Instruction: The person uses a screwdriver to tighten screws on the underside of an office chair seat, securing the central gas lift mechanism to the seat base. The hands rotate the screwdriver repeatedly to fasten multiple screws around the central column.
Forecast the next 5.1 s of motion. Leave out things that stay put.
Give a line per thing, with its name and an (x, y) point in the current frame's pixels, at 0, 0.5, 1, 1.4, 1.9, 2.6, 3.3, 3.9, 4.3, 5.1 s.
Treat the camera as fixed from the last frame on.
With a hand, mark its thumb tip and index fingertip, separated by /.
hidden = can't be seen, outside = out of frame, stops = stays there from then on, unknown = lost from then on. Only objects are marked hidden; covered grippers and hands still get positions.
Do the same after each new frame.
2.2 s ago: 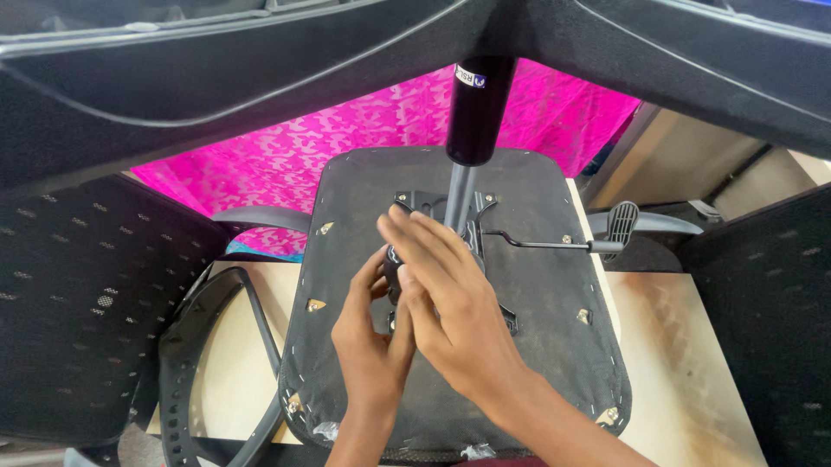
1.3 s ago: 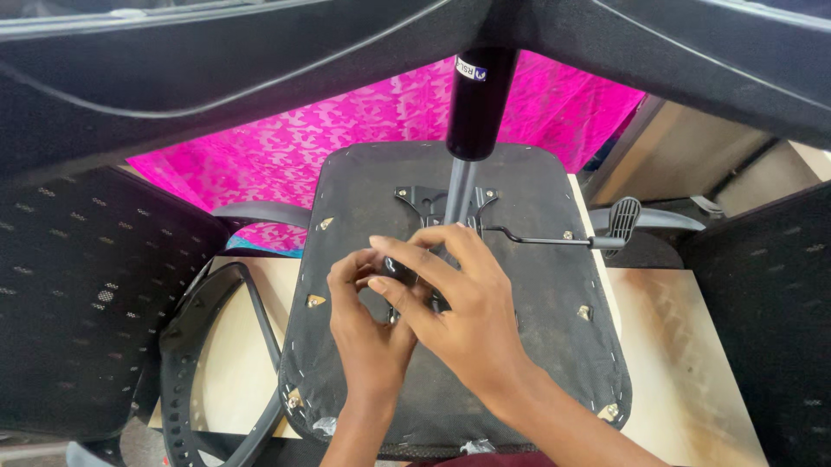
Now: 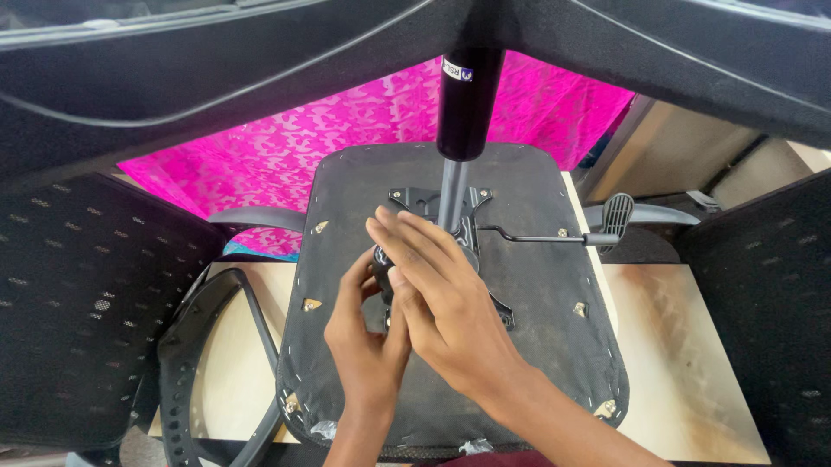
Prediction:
right hand: (394, 281)/(378, 229) (373, 288)/(369, 236) (385, 273)/(374, 215) (394, 278)/(381, 221) (377, 286)/(376, 230) (379, 286)/(375, 235) (377, 284)/(381, 225) (384, 274)/(374, 218) stops

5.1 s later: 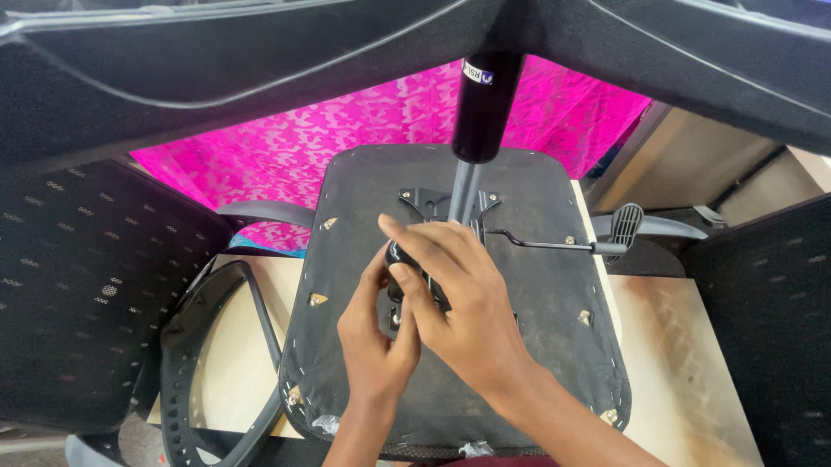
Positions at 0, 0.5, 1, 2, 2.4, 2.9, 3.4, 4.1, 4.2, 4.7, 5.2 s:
black-handled screwdriver: (395, 272) (392, 272) (394, 274) (397, 271) (395, 271) (399, 270) (449, 262) (511, 226) (520, 223) (619, 183) (535, 152)
silver screw: (395, 318) (393, 318) (392, 313) hidden hidden hidden (399, 312) (445, 349) (453, 352) (446, 336) (446, 336)
left hand: (416, 289)/(391, 243) (414, 285)/(387, 249) (414, 282)/(385, 247) (413, 289)/(382, 253) (418, 288)/(386, 261) (415, 291)/(383, 254) (412, 324)/(397, 298) (445, 355)/(436, 347) (451, 358)/(445, 350) (432, 330)/(433, 322) (433, 326)/(434, 309)
right hand: (392, 268)/(381, 218) (399, 278)/(387, 226) (405, 273)/(388, 228) (378, 287)/(376, 234) (387, 282)/(375, 234) (388, 284)/(383, 238) (451, 234)/(462, 195) (542, 190)/(555, 155) (569, 180)/(580, 149) (689, 159)/(703, 143) (551, 122)/(568, 106)

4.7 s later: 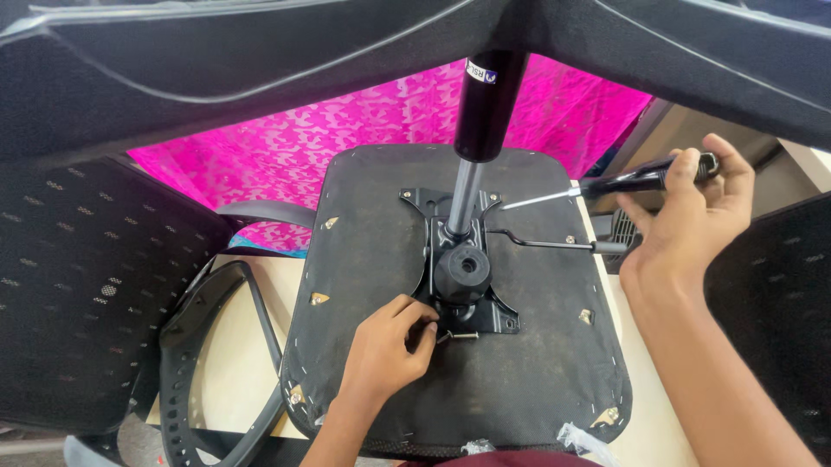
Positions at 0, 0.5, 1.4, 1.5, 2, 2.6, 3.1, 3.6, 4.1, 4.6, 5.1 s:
black-handled screwdriver: (617, 183) (533, 152) (524, 149) stops
left hand: (430, 330)/(431, 321) (431, 325)/(432, 308) (430, 323)/(431, 307) (430, 323)/(431, 308) (430, 322)/(432, 307) (439, 319)/(424, 279) stops
right hand: (687, 158)/(700, 143) (550, 122)/(566, 105) (532, 118)/(546, 94) (532, 113)/(540, 83) (530, 94)/(534, 74) (538, 105)/(548, 71) (527, 104)/(541, 71) (530, 110)/(538, 88) (536, 100)/(541, 62) (527, 108)/(540, 77) (536, 104)/(543, 81)

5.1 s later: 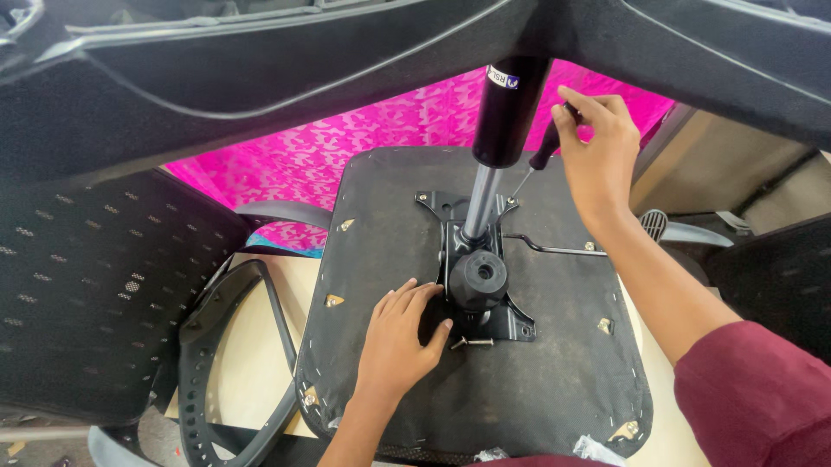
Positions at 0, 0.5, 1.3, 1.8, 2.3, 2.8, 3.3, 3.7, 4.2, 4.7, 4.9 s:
right hand: (557, 110)/(565, 87) (563, 101)/(572, 66) (554, 106)/(565, 79) (561, 114)/(573, 88) (569, 102)/(574, 74) (559, 108)/(571, 81) (558, 109)/(565, 88) (561, 107)/(566, 77) (560, 95)/(564, 68) (554, 112)/(564, 97) (562, 98)/(567, 66)

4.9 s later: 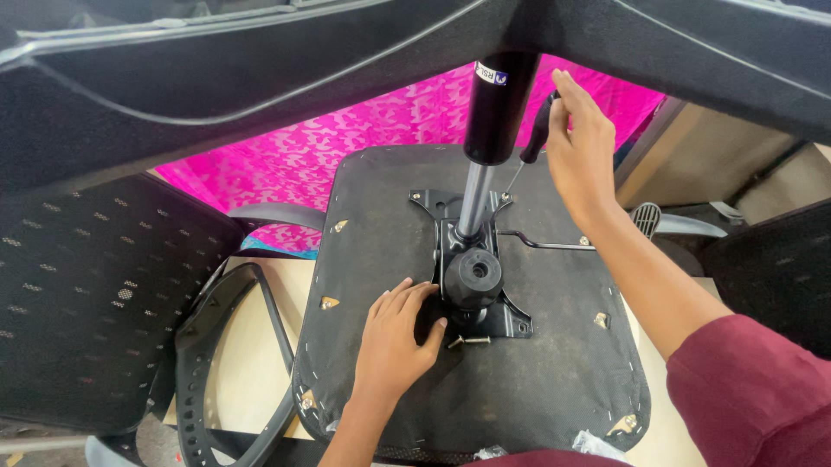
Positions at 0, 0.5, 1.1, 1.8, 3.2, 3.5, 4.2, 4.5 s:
right hand: (552, 96)/(556, 64) (541, 110)/(554, 83) (557, 99)/(557, 70) (559, 98)/(566, 62) (556, 102)/(559, 75) (549, 111)/(559, 88) (544, 108)/(552, 86) (543, 99)/(556, 70)

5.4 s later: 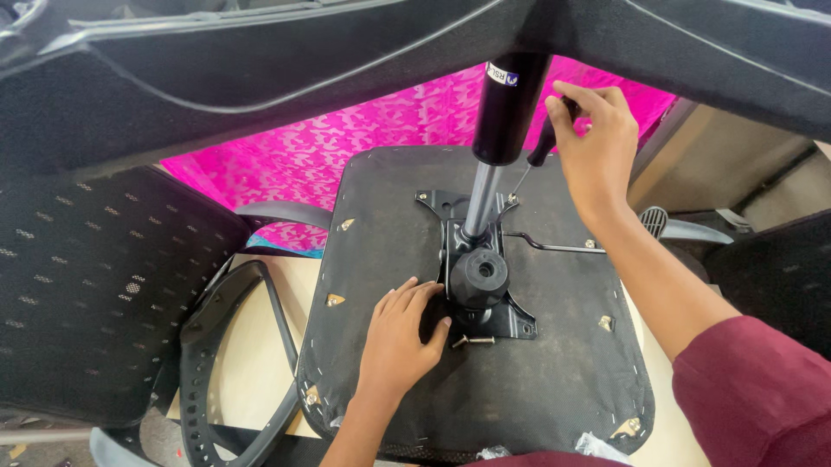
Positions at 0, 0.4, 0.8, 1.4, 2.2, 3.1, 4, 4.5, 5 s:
right hand: (557, 113)/(565, 92) (556, 107)/(565, 84) (557, 108)/(564, 86) (550, 102)/(558, 78) (554, 107)/(562, 80) (569, 90)/(571, 64) (557, 106)/(568, 84) (563, 96)/(568, 68) (574, 85)/(576, 58)

